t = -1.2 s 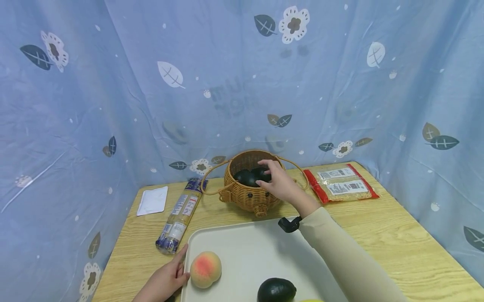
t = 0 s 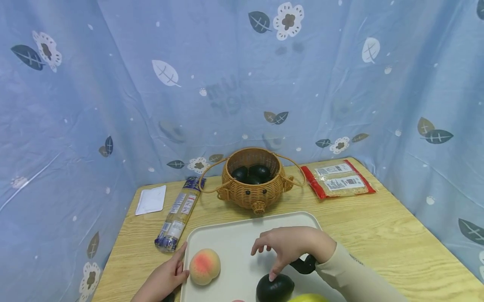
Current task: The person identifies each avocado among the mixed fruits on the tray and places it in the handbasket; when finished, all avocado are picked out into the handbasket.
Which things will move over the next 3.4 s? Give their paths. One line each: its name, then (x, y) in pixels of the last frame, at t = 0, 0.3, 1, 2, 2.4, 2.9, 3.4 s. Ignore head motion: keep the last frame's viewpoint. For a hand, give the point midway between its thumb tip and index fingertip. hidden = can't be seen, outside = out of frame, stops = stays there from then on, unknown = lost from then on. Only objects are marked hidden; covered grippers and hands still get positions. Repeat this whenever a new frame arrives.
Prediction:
dark green avocado: (275, 289) (275, 289) (272, 289) (265, 254) (258, 220) (255, 179) (255, 168)
right hand: (263, 269) (271, 282) (271, 295) (261, 261) (253, 224) (250, 180) (250, 167)

